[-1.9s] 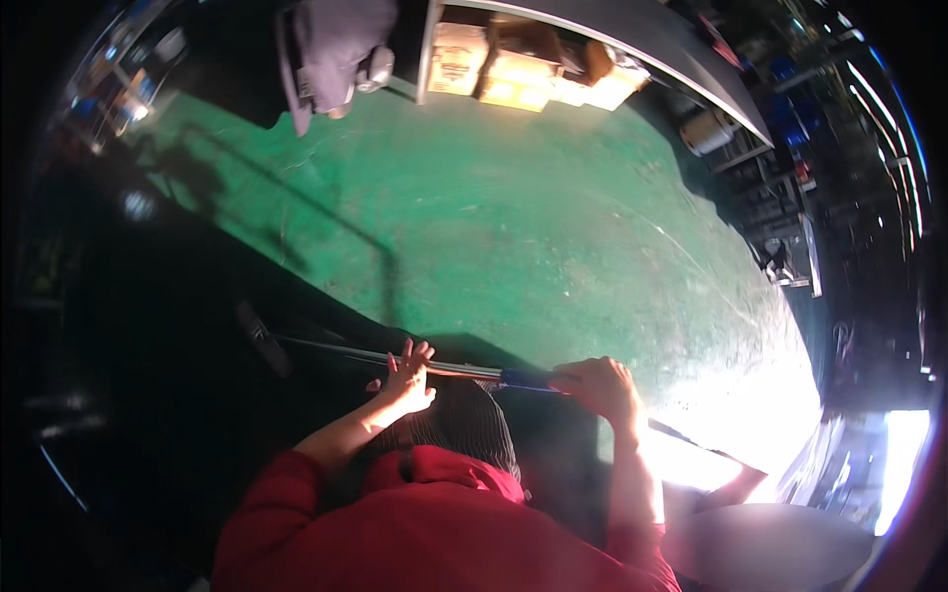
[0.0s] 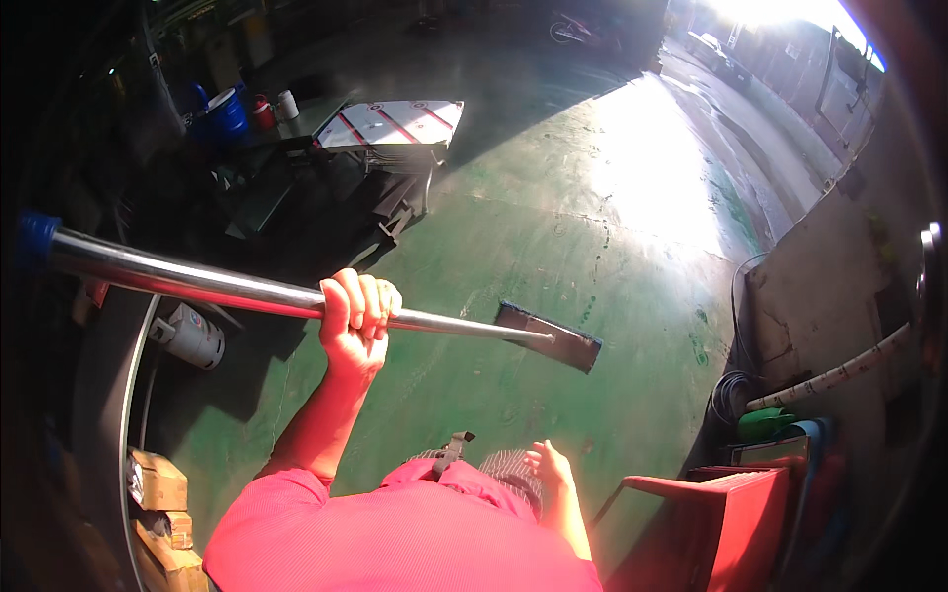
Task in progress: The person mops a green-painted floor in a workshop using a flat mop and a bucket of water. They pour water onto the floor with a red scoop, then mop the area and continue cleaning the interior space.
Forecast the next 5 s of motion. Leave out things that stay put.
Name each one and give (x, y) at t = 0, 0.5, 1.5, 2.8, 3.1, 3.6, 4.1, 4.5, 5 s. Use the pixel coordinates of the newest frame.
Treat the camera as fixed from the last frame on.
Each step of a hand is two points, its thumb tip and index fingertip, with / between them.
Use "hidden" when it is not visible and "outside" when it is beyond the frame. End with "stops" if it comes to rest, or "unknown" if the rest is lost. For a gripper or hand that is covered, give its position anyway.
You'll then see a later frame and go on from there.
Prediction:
flat mop with blue pad and metal handle: (400, 318) (553, 170) (669, 122) (752, 142) (768, 154) (776, 164) (765, 193) (750, 211) (743, 216)
left hand: (314, 272)/(349, 311) (570, 86)/(583, 100) (698, 131)/(697, 126) (742, 132)/(738, 131) (754, 136)/(750, 134) (760, 149)/(756, 146) (759, 188)/(756, 188) (746, 204)/(743, 204) (738, 209)/(735, 211)
right hand: (550, 436)/(538, 438) (677, 321)/(654, 332) (711, 165)/(708, 165) (768, 175)/(767, 177) (796, 181)/(794, 187) (803, 195)/(802, 198) (775, 202)/(775, 203) (765, 216)/(766, 214) (782, 250)/(782, 254)

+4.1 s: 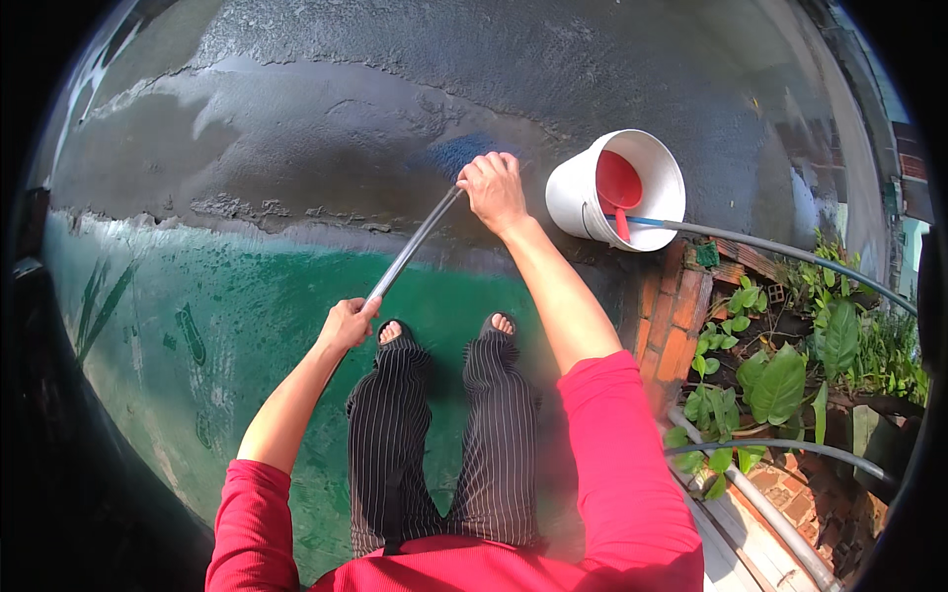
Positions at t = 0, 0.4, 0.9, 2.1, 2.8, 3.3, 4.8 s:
flat mop with blue pad and metal handle: (403, 259) (418, 236) (416, 248) (426, 240) stops
red plastic water scoop: (618, 184) (618, 184) (619, 179) (579, 232) (473, 239) (486, 182) (649, 179)
left hand: (375, 299)/(371, 319) (399, 280)/(399, 294) (406, 295)/(410, 303) (411, 292)/(412, 279) (413, 290)/(412, 274) (418, 288)/(418, 275) (418, 283)/(414, 263)
right hand: (463, 182)/(469, 180) (476, 213)/(471, 201) (622, 205)/(630, 212) (606, 299)/(609, 281) (506, 274)/(509, 257) (510, 224)/(515, 201) (670, 233)/(674, 218)

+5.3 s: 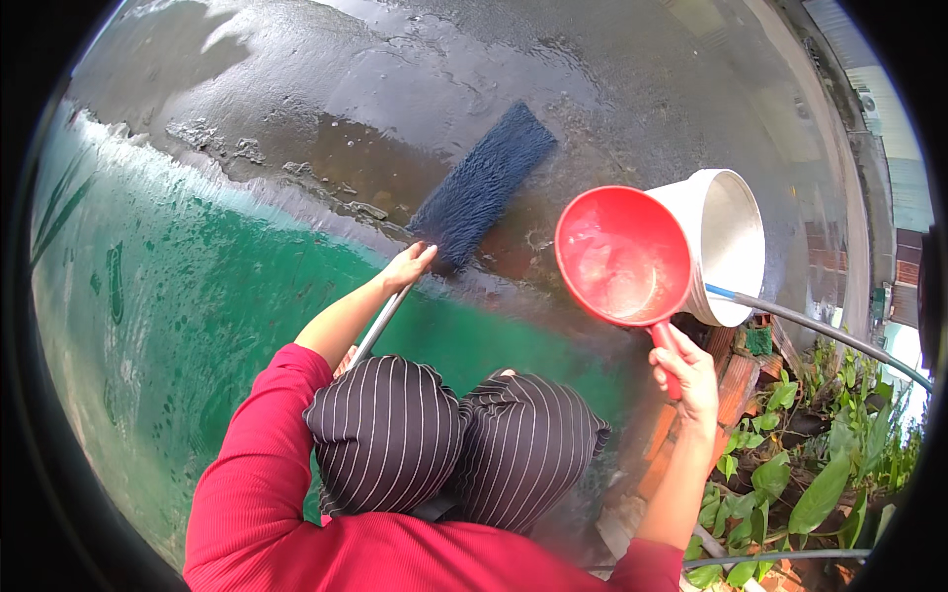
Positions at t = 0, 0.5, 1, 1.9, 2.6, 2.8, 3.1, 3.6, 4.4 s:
flat mop with blue pad and metal handle: (432, 246) (425, 248) (420, 245) (418, 253) (406, 267) (423, 252) (413, 255) (421, 258) (418, 250)
red plastic water scoop: (624, 259) (516, 216) (542, 159) (502, 128) (441, 203) (527, 130) (472, 181) (513, 170) (605, 106)
left hand: (436, 248)/(427, 252) (434, 224)/(429, 256) (440, 234)/(421, 256) (431, 252)/(410, 277) (424, 251)/(407, 277) (439, 247)/(418, 273) (428, 248)/(410, 273) (434, 245)/(419, 268) (431, 247)/(409, 270)
right hand: (659, 351)/(661, 323) (547, 286)/(560, 254) (559, 249)/(571, 224) (534, 190)/(538, 187) (509, 247)/(511, 244) (550, 188)/(554, 187) (525, 235)/(530, 227) (535, 239)/(544, 231) (608, 170)/(630, 164)

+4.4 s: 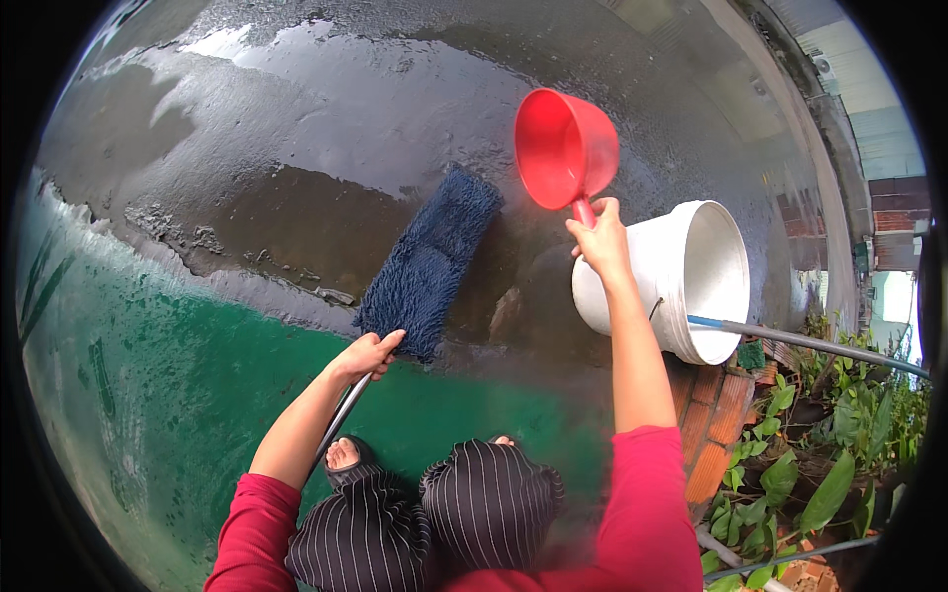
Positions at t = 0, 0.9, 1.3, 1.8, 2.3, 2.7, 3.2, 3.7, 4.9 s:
flat mop with blue pad and metal handle: (388, 337) (392, 339) (386, 334) (372, 301) (373, 298) (388, 298) (361, 311) (355, 325) (341, 297)
red plastic water scoop: (566, 151) (660, 282) (714, 254) (607, 284) (475, 266) (511, 179) (722, 270) hidden (476, 277)
left hand: (401, 332)/(383, 359) (395, 339)/(380, 360) (394, 330)/(379, 353) (389, 294)/(373, 323) (384, 286)/(379, 316) (405, 286)/(388, 307) (387, 301)/(362, 329) (372, 324)/(349, 349) (348, 281)/(307, 266)
right hand: (576, 224)/(600, 213) (655, 291)/(658, 290) (754, 333)/(745, 331) (655, 391)/(649, 363) (504, 347)/(515, 317) (543, 295)/(549, 256) (733, 321)/(744, 310) (665, 280)/(663, 281) (534, 363)/(533, 339)

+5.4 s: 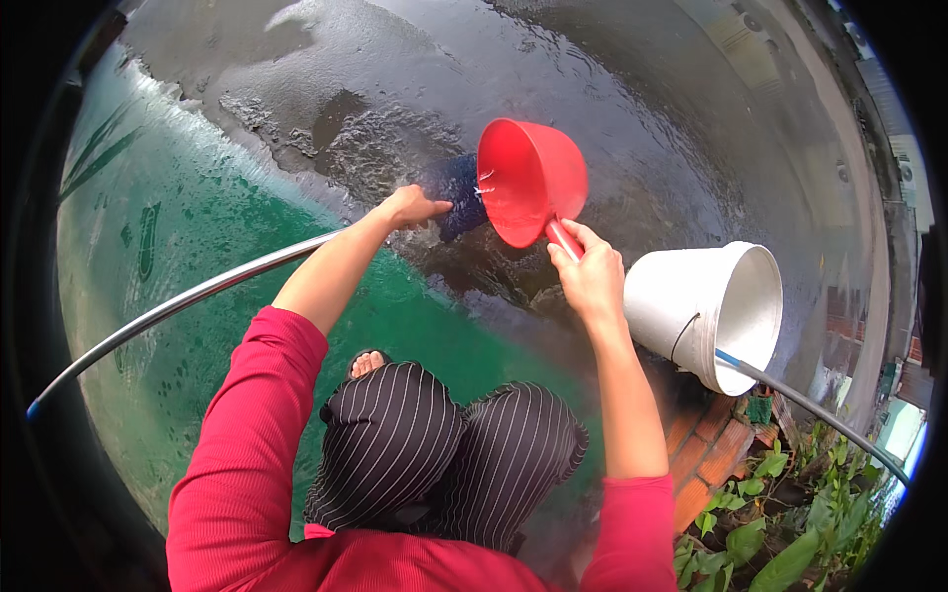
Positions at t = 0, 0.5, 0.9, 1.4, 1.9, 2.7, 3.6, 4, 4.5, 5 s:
flat mop with blue pad and metal handle: (393, 222) (401, 85) outside outside hidden hidden hidden hidden hidden hidden
red plastic water scoop: (530, 182) (582, 132) (777, 319) (711, 310) stops
left hand: (448, 208)/(417, 221) (500, 137)/(458, 126) (581, 69)/(509, 24) outside unknown
right hand: (554, 247)/(567, 223) (706, 252)/(728, 211) (835, 396)/(848, 378) outside outside outside outside outside stops

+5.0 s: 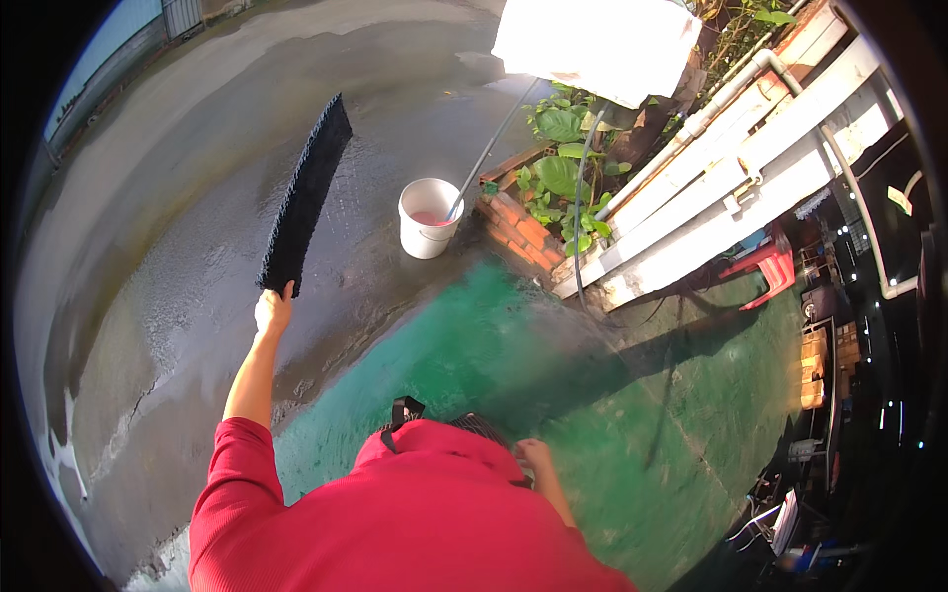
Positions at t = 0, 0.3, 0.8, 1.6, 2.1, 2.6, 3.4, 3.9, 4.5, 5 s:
flat mop with blue pad and metal handle: (283, 271) (279, 274) (258, 296) (271, 329) (276, 330) (278, 331) (301, 355) (319, 342) (393, 333) (519, 330)
left hand: (292, 281)/(276, 297) (288, 288)/(274, 299) (272, 305)/(259, 320) (285, 336)/(276, 356) (290, 333)/(281, 351) (291, 336)/(280, 349) (308, 365)/(284, 366) (321, 355)/(298, 356) (395, 352)/(371, 345) (515, 342)/(496, 335)
right hand: (518, 443)/(517, 444) (512, 449)/(511, 450) (504, 437)/(502, 438) (524, 434)/(522, 433) (524, 425)/(522, 426) (518, 431)/(516, 431) (523, 472)/(521, 472) (566, 527)/(563, 526) (605, 502)/(602, 503) (628, 513)/(625, 514)

